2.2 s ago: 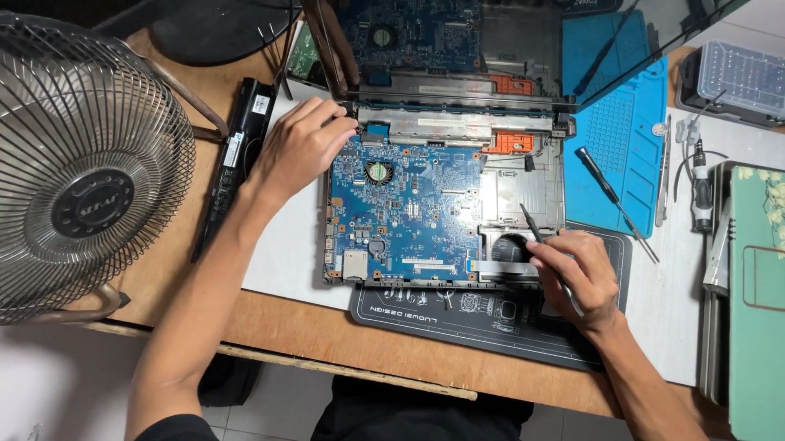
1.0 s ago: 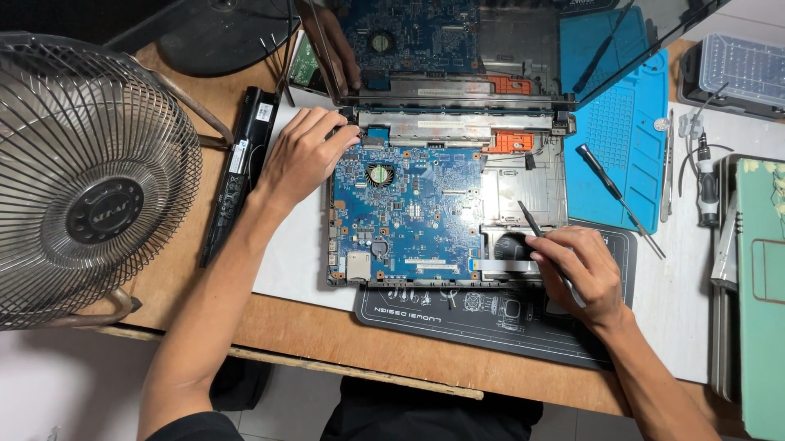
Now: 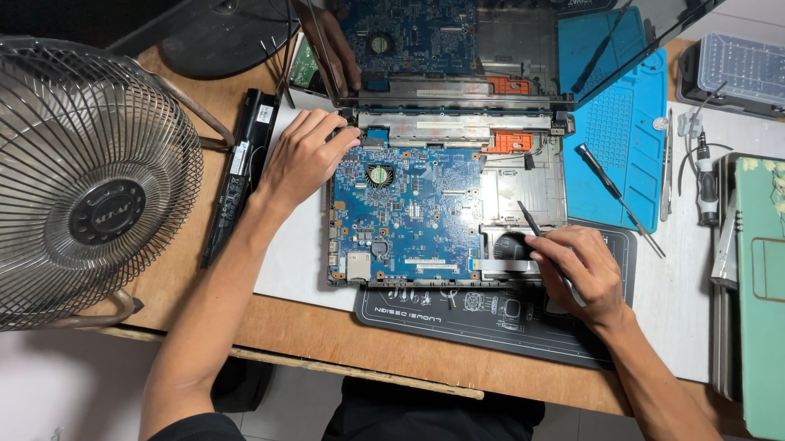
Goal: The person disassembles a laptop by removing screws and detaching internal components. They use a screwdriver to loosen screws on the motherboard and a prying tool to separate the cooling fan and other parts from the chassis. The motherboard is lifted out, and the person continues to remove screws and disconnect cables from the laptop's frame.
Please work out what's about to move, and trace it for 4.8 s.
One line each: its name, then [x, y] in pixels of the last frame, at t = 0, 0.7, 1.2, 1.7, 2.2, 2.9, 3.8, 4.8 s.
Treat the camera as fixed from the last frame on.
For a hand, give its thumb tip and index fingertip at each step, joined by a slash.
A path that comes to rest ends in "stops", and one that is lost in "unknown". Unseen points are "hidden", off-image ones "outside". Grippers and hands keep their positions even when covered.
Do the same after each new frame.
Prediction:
black flat prying tool: [549, 254] [549, 253] [548, 254] [519, 235] [451, 187] [420, 173] stops
right hand: [535, 251]/[530, 241] [534, 251]/[529, 241] [533, 250]/[527, 240] [504, 231]/[496, 226] [438, 187]/[435, 177] [407, 170]/[409, 166] stops

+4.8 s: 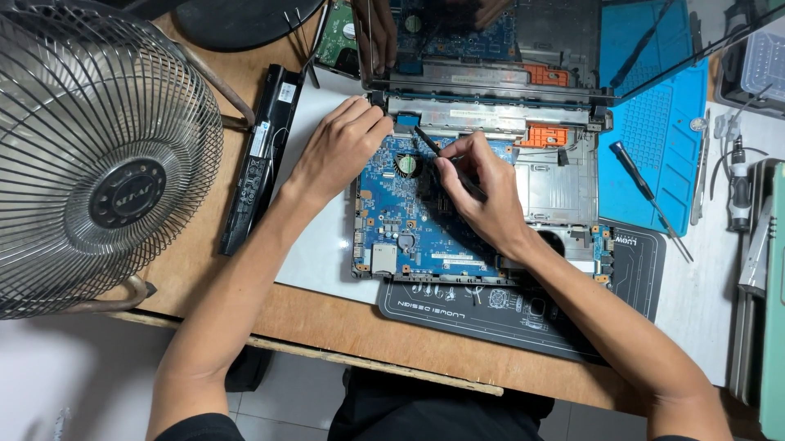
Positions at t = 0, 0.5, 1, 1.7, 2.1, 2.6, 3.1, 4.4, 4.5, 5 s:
right hand: [440, 163]/[442, 158] [441, 163]/[445, 158] [435, 173]/[438, 170] [438, 175]/[439, 174] [441, 168]/[443, 164] [439, 169]/[444, 162] [438, 168]/[442, 164] [438, 171]/[441, 171] stops

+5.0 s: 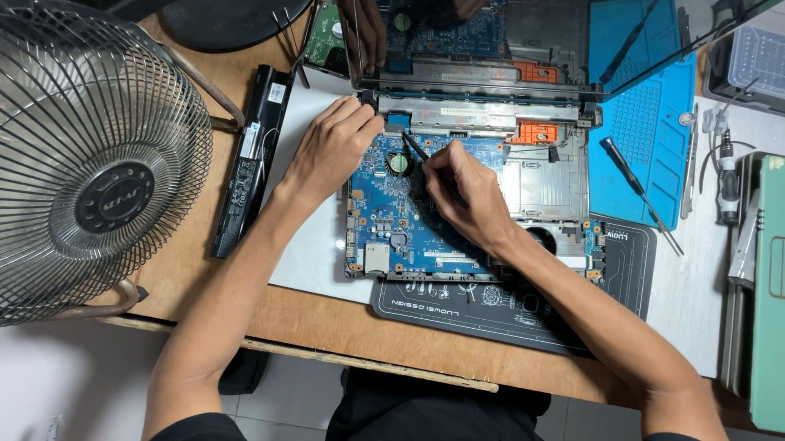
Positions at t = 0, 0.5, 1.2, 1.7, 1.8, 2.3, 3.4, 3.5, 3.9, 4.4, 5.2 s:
black flat prying tool: [439, 172] [438, 171] [434, 171] [439, 170] [435, 166] [433, 167] [401, 203] [400, 211] [403, 211] [401, 208] [427, 180]
left hand: [369, 122]/[374, 132] [369, 121]/[374, 132] [370, 122]/[374, 133] [381, 122]/[377, 130] [386, 124]/[379, 126] [381, 121]/[382, 119] [325, 117]/[424, 133] [321, 118]/[422, 130] [332, 123]/[423, 132] [331, 122]/[427, 132] [362, 95]/[366, 103]
right hand: [430, 173]/[432, 173] [428, 174]/[430, 174] [425, 173]/[428, 173] [429, 171]/[430, 169] [425, 168]/[426, 165] [424, 171]/[424, 163] [400, 213]/[395, 208] [397, 222]/[393, 216] [399, 224]/[395, 218] [404, 219]/[394, 215] [421, 185]/[417, 182]

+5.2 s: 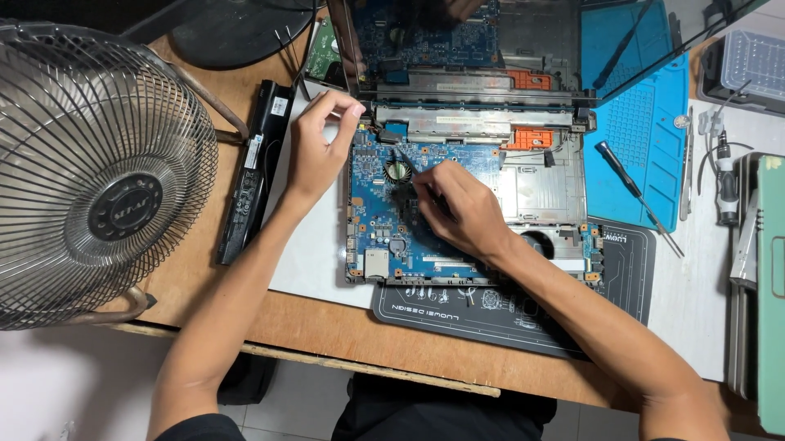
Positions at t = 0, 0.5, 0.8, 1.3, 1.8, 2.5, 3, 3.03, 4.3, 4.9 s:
black flat prying tool: [424, 186] [421, 186] [424, 179] [429, 170] [434, 170] [434, 168] [436, 169] [436, 169] [448, 171] [460, 174]
black display cable with flat connector: [389, 136] [388, 136] [390, 133] [395, 123] stops
left hand: [359, 106]/[364, 113] [357, 114]/[369, 118] [360, 138]/[377, 155] [360, 144]/[390, 137] [355, 138]/[386, 130] [346, 131]/[377, 120] [357, 137]/[392, 110] [358, 137]/[392, 112] [406, 161]/[367, 188] [405, 157]/[369, 189]
right hand: [419, 191]/[415, 188] [420, 194]/[412, 190] [425, 186]/[414, 184] [427, 178]/[417, 174] [429, 177]/[419, 172] [430, 177]/[418, 172] [429, 176]/[419, 169] [429, 176]/[419, 169] [442, 173]/[432, 167] [449, 174]/[444, 165]

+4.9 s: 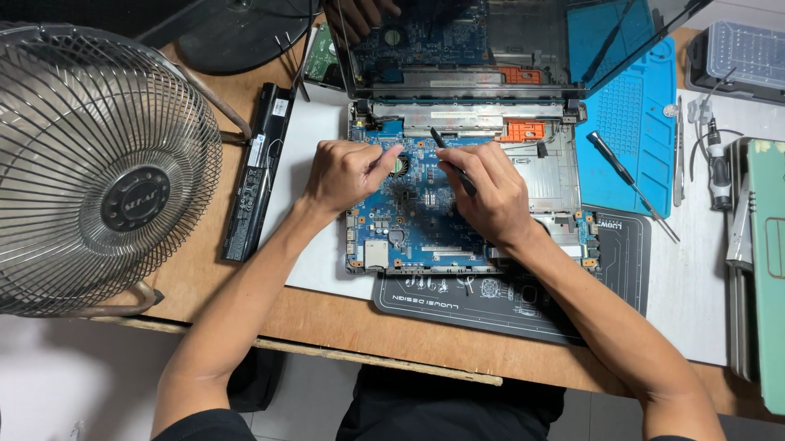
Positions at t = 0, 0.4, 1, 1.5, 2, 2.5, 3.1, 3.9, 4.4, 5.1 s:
black flat prying tool: [453, 160] [455, 159] [475, 142] [472, 147] [468, 147] [477, 142] [553, 189] [564, 203] [564, 211] [577, 213]
left hand: [400, 148]/[366, 181] [397, 146]/[367, 180] [397, 147]/[369, 179] [398, 147]/[370, 177] [395, 146]/[371, 179] [397, 148]/[370, 179] [400, 149]/[372, 182] [401, 149]/[371, 181] [399, 149]/[371, 181] [360, 131]/[367, 165]
right hand: [442, 161]/[437, 152] [446, 159]/[438, 149] [469, 140]/[456, 135] [465, 146]/[454, 140] [462, 148]/[450, 142] [470, 143]/[458, 137] [542, 187]/[535, 182] [555, 202]/[549, 194] [552, 197]/[559, 203] [571, 203]/[571, 199]

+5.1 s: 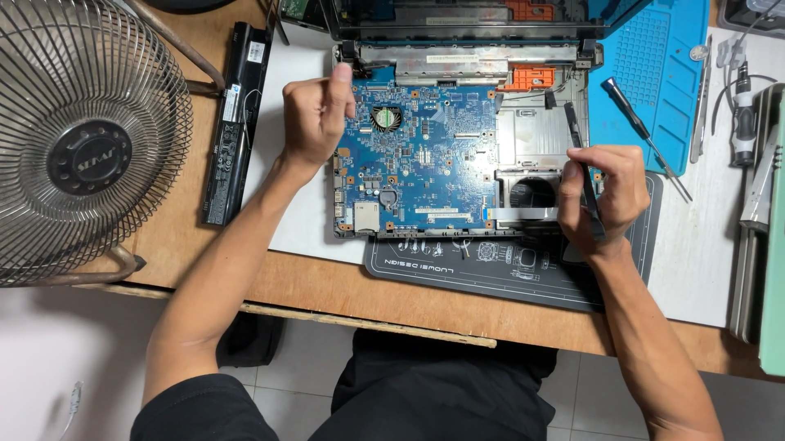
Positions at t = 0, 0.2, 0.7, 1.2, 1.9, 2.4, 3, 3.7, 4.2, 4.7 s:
black flat prying tool: [584, 170] [583, 170] [582, 166] [577, 163] [581, 168] [672, 138] [712, 130] [653, 164] [589, 201] [544, 212]
left hand: [342, 76]/[354, 118] [302, 55]/[346, 102] [334, 68]/[355, 86] [360, 74]/[362, 104] [369, 81]/[354, 118] [377, 88]/[351, 121] [459, 126]/[431, 147] [561, 254]/[576, 225] [557, 250]/[571, 223] [556, 249]/[568, 228]
right hand: [578, 160]/[578, 155] [577, 160]/[577, 156] [573, 160]/[580, 156] [563, 156]/[573, 162] [569, 154]/[572, 155] [643, 129]/[641, 126] [674, 143]/[672, 141] [627, 181]/[637, 148] [586, 207]/[578, 194] [563, 215]/[558, 210]

